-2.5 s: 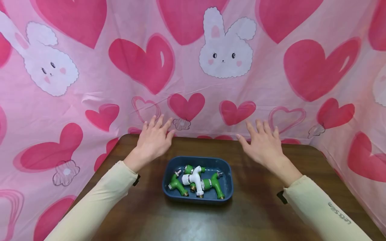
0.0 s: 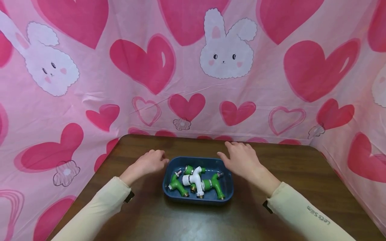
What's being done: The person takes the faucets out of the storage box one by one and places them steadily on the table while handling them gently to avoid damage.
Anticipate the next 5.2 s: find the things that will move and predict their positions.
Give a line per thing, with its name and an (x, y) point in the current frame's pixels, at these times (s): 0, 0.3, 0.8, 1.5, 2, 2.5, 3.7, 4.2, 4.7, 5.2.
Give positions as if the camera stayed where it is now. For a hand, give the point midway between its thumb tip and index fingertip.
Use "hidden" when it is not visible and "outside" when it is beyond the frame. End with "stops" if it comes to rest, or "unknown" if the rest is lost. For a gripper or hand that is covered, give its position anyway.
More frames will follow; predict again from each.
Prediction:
left hand: (167, 161) (166, 164) (168, 169) (169, 173) stops
right hand: (223, 151) (221, 155) (219, 160) (216, 168) (215, 173) (211, 177) (194, 183) stops

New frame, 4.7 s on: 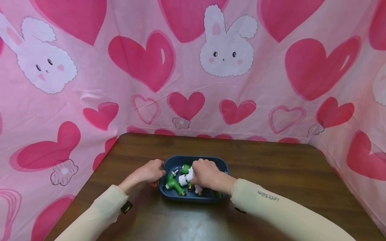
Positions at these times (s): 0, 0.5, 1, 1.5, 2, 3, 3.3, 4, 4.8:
white plastic faucet: (191, 177) (190, 176) (192, 173) (192, 171) stops
right hand: (191, 181) (192, 180) (194, 177) (198, 176) stops

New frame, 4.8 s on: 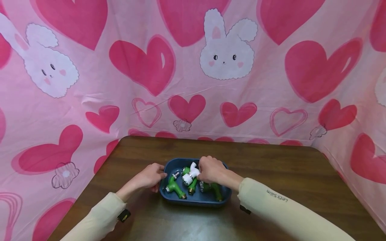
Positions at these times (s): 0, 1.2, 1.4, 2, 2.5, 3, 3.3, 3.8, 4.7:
white plastic faucet: (194, 173) (197, 171) (198, 171) (200, 171) (202, 171) (204, 171) (206, 171) (207, 172) (211, 173)
right hand: (199, 180) (202, 178) (204, 177) (207, 178) (208, 178) (210, 179) (212, 179) (213, 179) (216, 181)

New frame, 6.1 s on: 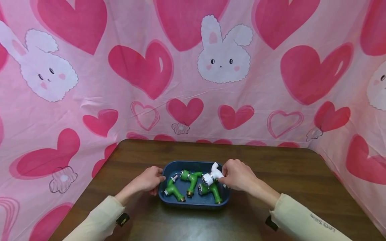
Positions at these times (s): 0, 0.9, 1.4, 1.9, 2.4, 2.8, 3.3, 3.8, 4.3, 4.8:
white plastic faucet: (215, 174) (220, 173) (225, 171) (230, 168) (235, 165) (238, 164) (240, 164) (241, 164) (243, 165) (244, 166)
right hand: (221, 183) (226, 182) (230, 180) (235, 178) (240, 174) (242, 174) (244, 173) (246, 173) (248, 174) (249, 175)

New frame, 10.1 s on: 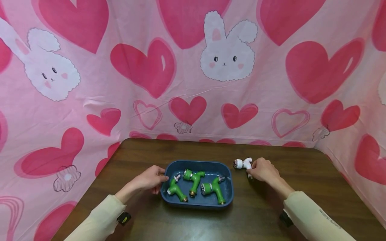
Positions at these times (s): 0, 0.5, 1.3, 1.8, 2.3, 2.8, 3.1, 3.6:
right hand: (251, 175) (251, 174) (251, 173) (251, 171) (252, 168) (250, 165) (248, 163) (245, 165)

